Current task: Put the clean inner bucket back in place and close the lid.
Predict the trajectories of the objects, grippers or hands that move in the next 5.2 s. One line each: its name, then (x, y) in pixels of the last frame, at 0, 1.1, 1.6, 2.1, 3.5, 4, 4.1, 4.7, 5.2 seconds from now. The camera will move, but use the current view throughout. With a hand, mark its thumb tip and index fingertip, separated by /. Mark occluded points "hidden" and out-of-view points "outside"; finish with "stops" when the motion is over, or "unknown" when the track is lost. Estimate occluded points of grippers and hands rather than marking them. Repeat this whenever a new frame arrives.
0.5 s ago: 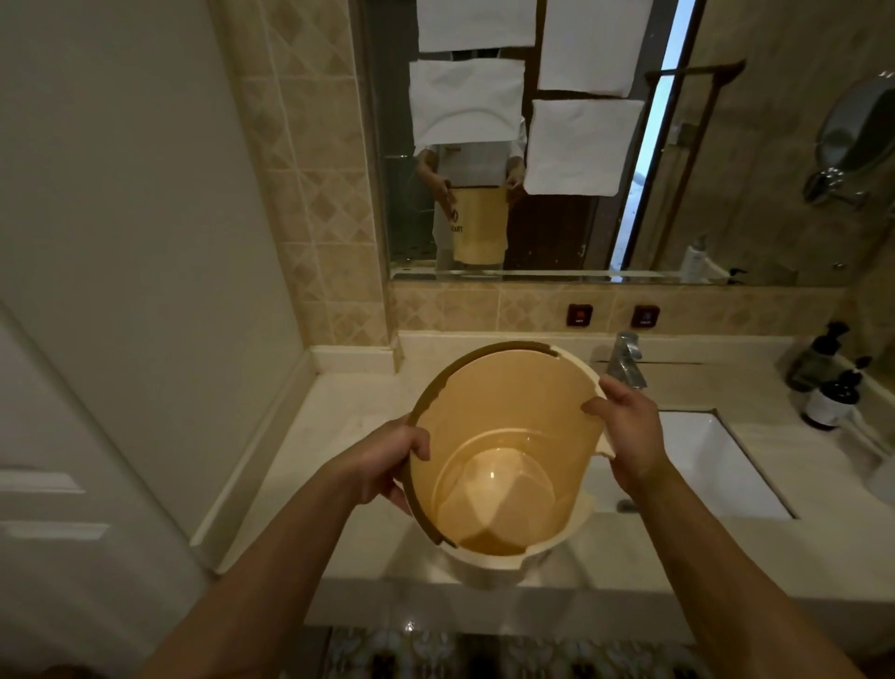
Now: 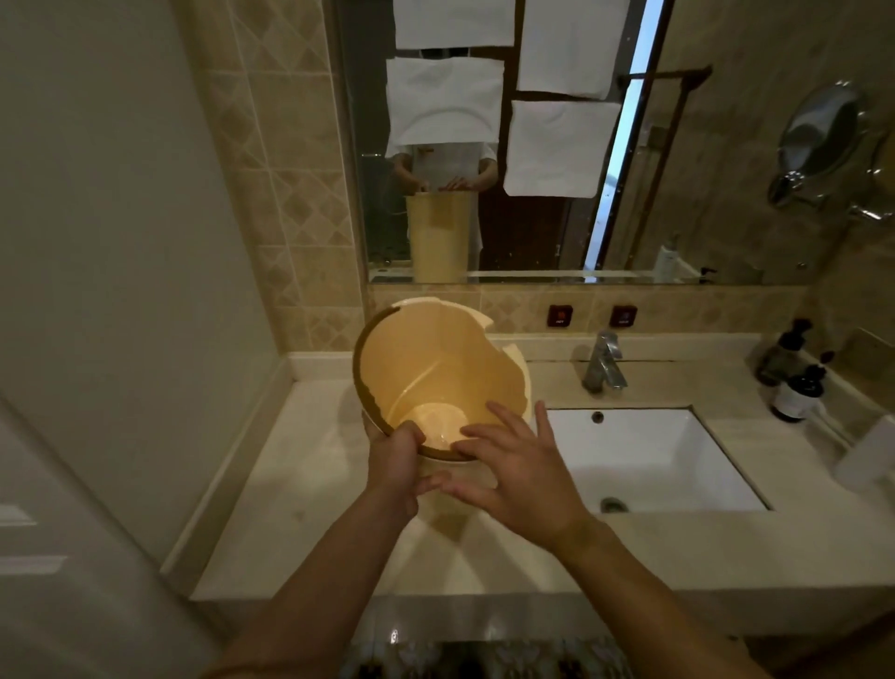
cream inner bucket marked TRASH: (441, 385) (297, 571) outside hidden outside outside outside outside outside
left hand: (422, 441)/(394, 409) (182, 538)/(191, 465) outside unknown
right hand: (448, 475)/(454, 442) (375, 580)/(371, 551) outside unknown

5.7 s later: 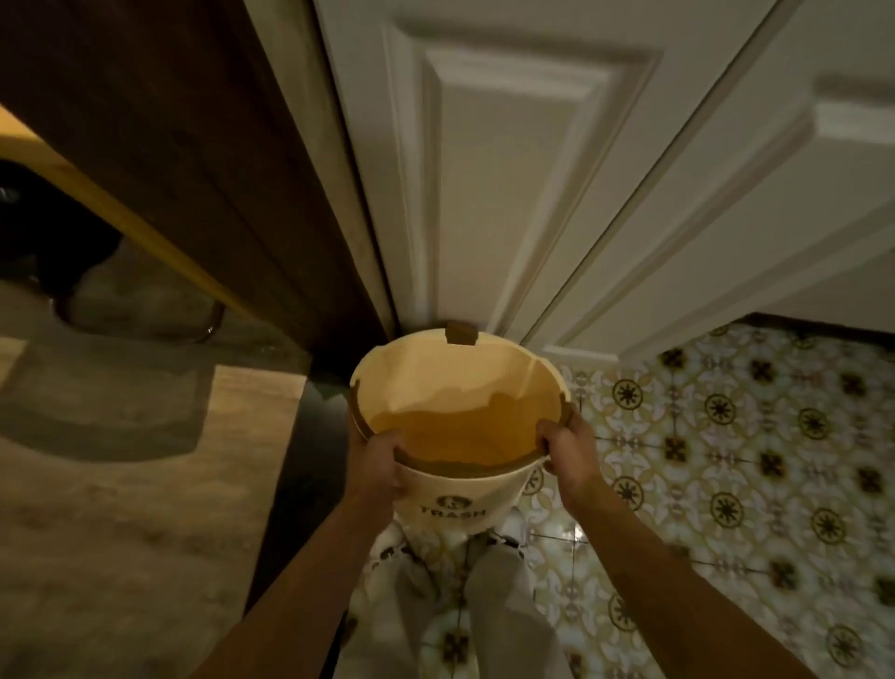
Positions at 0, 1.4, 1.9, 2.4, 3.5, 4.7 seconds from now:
cream inner bucket marked TRASH: (459, 424) (421, 465) (441, 436) (457, 377) (460, 374) (451, 391)
brown oval trash can lid: (461, 333) (457, 357) (459, 311) (461, 308) (459, 309) (462, 349)
left hand: (404, 447)/(376, 400) (376, 507)/(358, 471) (397, 477)/(381, 446) (422, 418)/(400, 391) (429, 404)/(419, 400) (393, 390)/(409, 397)
right hand: (540, 440)/(539, 408) (495, 375)/(489, 380) (504, 309)/(499, 309) (508, 309)/(500, 306) (506, 311)/(498, 309) (501, 371)/(494, 376)

